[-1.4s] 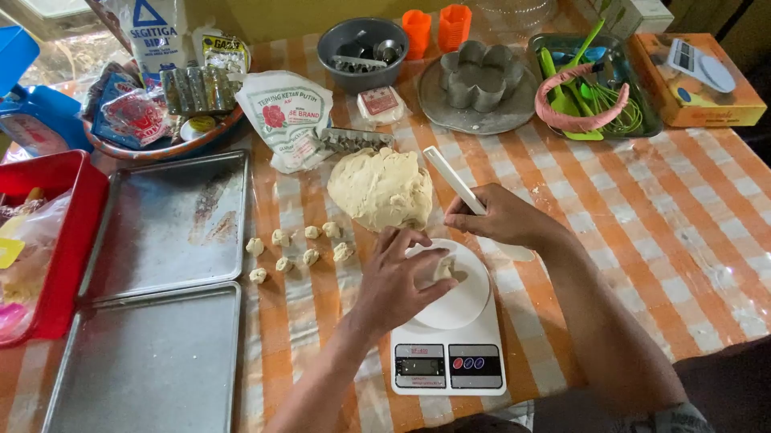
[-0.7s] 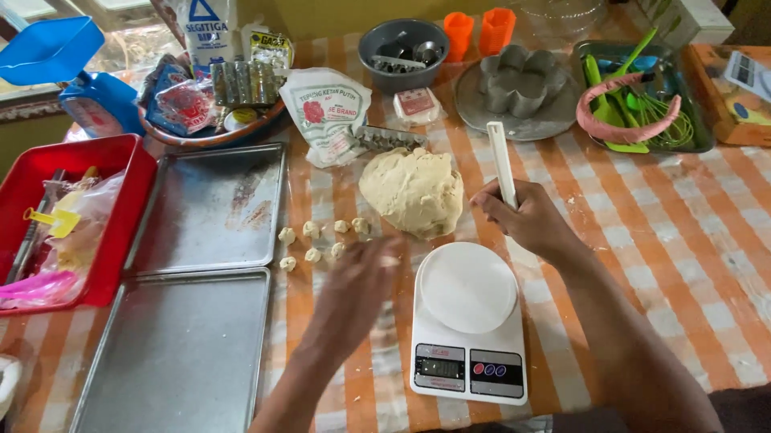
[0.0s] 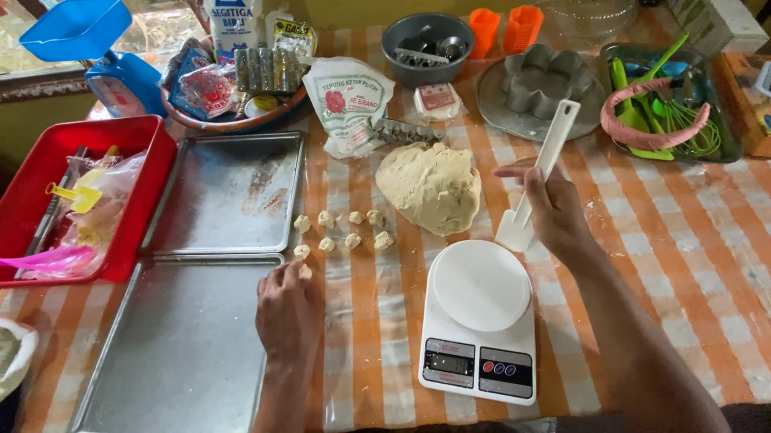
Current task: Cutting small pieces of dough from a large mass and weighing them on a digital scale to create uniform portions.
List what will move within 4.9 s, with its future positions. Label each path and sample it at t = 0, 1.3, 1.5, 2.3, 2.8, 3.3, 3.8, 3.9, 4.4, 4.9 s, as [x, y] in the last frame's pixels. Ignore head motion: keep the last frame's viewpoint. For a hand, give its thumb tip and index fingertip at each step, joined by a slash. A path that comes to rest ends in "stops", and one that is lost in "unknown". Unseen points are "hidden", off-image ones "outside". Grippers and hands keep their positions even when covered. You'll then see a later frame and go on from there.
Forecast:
white plastic spatula: [541, 172] [486, 158] [493, 156] [461, 181] [452, 186] [458, 185] [460, 181] [458, 181] [465, 177] [449, 193]
left hand: [301, 283]/[301, 262] [418, 237]/[413, 238] [421, 248]/[416, 242] [415, 253]/[416, 250] [413, 254]/[411, 252] [408, 253]/[405, 258] [399, 257]/[403, 242] [411, 255]/[410, 241] [415, 254]/[414, 243] [414, 258]/[414, 250]
right hand: [531, 168]/[498, 173] [464, 167]/[457, 177] [466, 165]/[462, 174] [439, 198]/[437, 202] [431, 200]/[427, 201] [437, 201]/[433, 206] [439, 201]/[434, 205] [436, 197]/[432, 199] [441, 193]/[436, 197] [428, 214]/[440, 228]

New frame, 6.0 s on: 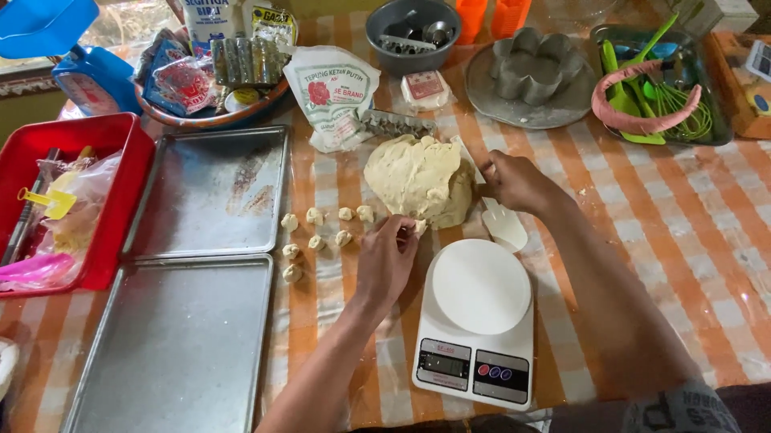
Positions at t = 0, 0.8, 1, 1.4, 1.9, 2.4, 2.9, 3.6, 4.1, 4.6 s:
small dough ball: [419, 226] [474, 228] [479, 258] [481, 271] [484, 272] [484, 272] [484, 272] [483, 271] [461, 246] [405, 228]
left hand: [414, 238]/[413, 228] [414, 241]/[408, 238] [420, 243]/[410, 239] [417, 239]/[410, 241] [415, 242]/[410, 240] [412, 242]/[409, 243] [412, 243]/[408, 243] [410, 243]/[407, 244] [448, 236]/[439, 229] [406, 241]/[405, 228]
right hand: [478, 193]/[484, 175] [469, 240]/[460, 227] [478, 267]/[472, 257] [481, 281]/[473, 269] [491, 233]/[489, 234] [485, 237]/[484, 241] [486, 242]/[487, 245] [492, 276]/[483, 262] [466, 257]/[461, 243] [465, 237]/[456, 227]

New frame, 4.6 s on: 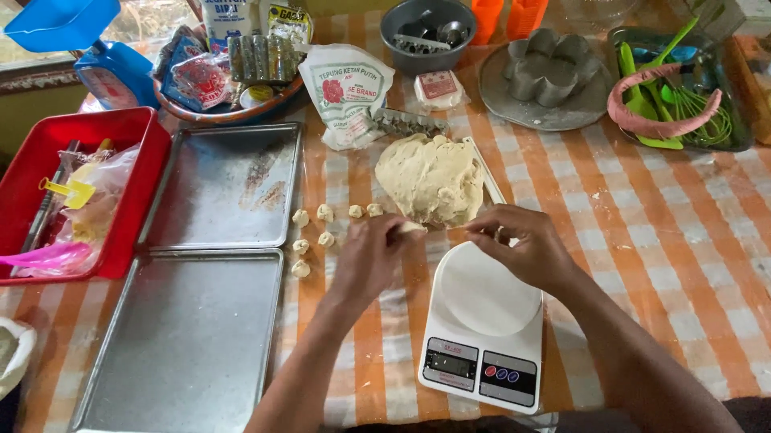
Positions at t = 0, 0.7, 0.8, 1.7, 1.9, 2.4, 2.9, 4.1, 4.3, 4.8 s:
white plastic spatula: [495, 192] [495, 192] [495, 192] [494, 197] [493, 200] [516, 167] [514, 146] [466, 168] [459, 178] [452, 172]
small dough ball: [412, 227] [333, 260] [331, 264] stops
left hand: [412, 239]/[412, 226] [334, 273]/[330, 257] [335, 271]/[330, 256] [365, 266]/[357, 264] [419, 253]/[411, 250] [417, 224]/[414, 215] [404, 230]/[410, 217] [407, 232]/[403, 233] [411, 232]/[410, 234] [413, 234]/[403, 232]
right hand: [472, 237]/[463, 227] [435, 259]/[427, 257] [432, 258]/[423, 252] [502, 207]/[515, 193] [500, 217]/[512, 199] [517, 199]/[527, 191] [457, 180]/[474, 183] [432, 206]/[445, 216] [417, 207]/[434, 214] [425, 211]/[451, 218]

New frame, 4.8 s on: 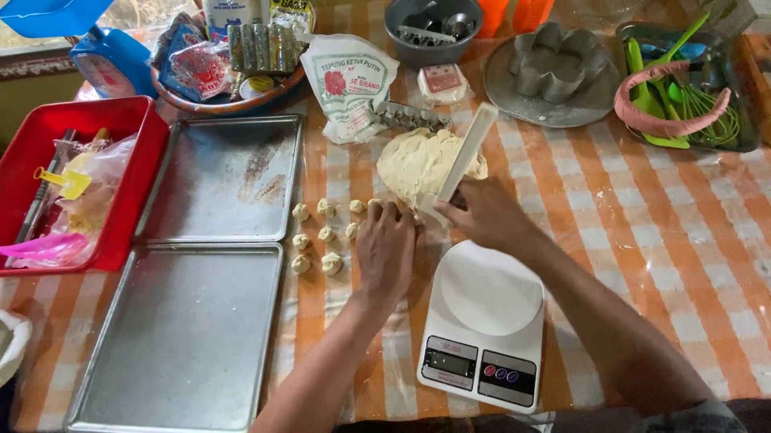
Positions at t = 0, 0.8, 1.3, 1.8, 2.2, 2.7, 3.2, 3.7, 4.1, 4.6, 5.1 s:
white plastic spatula: [459, 168] [546, 366] [536, 300] [509, 146] [488, 150] [463, 173] stops
white digital kitchen scale: [484, 324] [480, 320] [463, 299] stops
small dough ball: hidden [418, 222] [416, 223] [424, 218] [423, 214] [431, 216] [437, 218] [471, 246] stops
left hand: [416, 230]/[406, 228] [420, 233]/[411, 217] [415, 230]/[404, 219] [434, 223]/[421, 225] [418, 206]/[423, 214] [431, 227]/[427, 205] [430, 209]/[439, 215] [424, 209]/[409, 232] [416, 215]/[411, 225] [418, 223]/[410, 227] [414, 228]/[409, 230]
right hand: [430, 207]/[455, 215] [522, 416]/[503, 415] [510, 346]/[513, 358] [526, 182]/[517, 162] [510, 181]/[501, 165] [493, 190]/[492, 172] [450, 222]/[442, 212] [475, 249]/[464, 243] [482, 261]/[468, 245] [485, 196]/[493, 181] [485, 196]/[488, 182]

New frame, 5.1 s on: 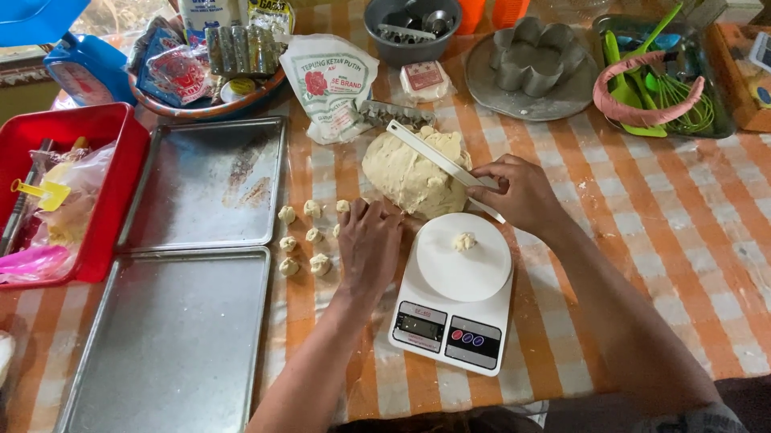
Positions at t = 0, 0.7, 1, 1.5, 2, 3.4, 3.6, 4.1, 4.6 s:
white plastic spatula: [447, 166] [449, 163] [451, 161] [450, 165] [449, 166] [499, 154] [477, 149] [445, 153] [440, 163]
small dough ball: [464, 242] [464, 242] [464, 242] [464, 242] [469, 244] [344, 252] stops
left hand: [401, 225]/[396, 227] [401, 226]/[395, 228] [404, 219]/[397, 222] [402, 221]/[402, 223] [467, 246]/[470, 240] [411, 210]/[405, 209] [417, 205]/[407, 212] [413, 221]/[400, 224] [419, 221]/[403, 229]
right hand: [470, 190]/[473, 175] [470, 188]/[475, 175] [468, 187]/[475, 176] [471, 186]/[475, 173] [468, 184]/[472, 175] [454, 179]/[467, 188] [440, 177]/[453, 180] [427, 184]/[436, 182] [423, 191]/[430, 191]

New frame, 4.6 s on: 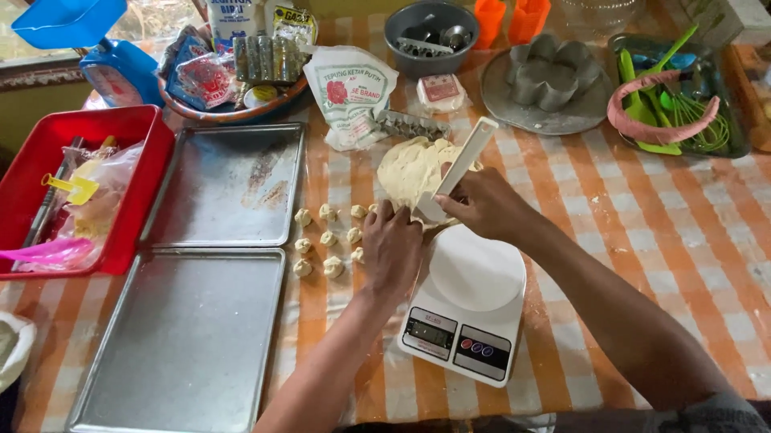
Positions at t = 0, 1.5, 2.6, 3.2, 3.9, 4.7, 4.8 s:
white plastic spatula: [457, 172] [494, 132] [463, 178] [463, 178] [463, 178] [473, 188] [471, 185]
small dough ball: hidden hidden hidden [444, 202] [483, 262] stops
left hand: [433, 228]/[417, 235] [414, 218]/[413, 220] [426, 226]/[436, 211] [417, 226]/[422, 182] [414, 228]/[415, 212] [421, 235]/[409, 236] [422, 230]/[408, 234]
right hand: [439, 198]/[445, 199] [481, 181]/[499, 177] [444, 208]/[438, 196] [451, 195]/[454, 179] [474, 257]/[476, 255] [510, 195]/[514, 189] [501, 199]/[504, 197]

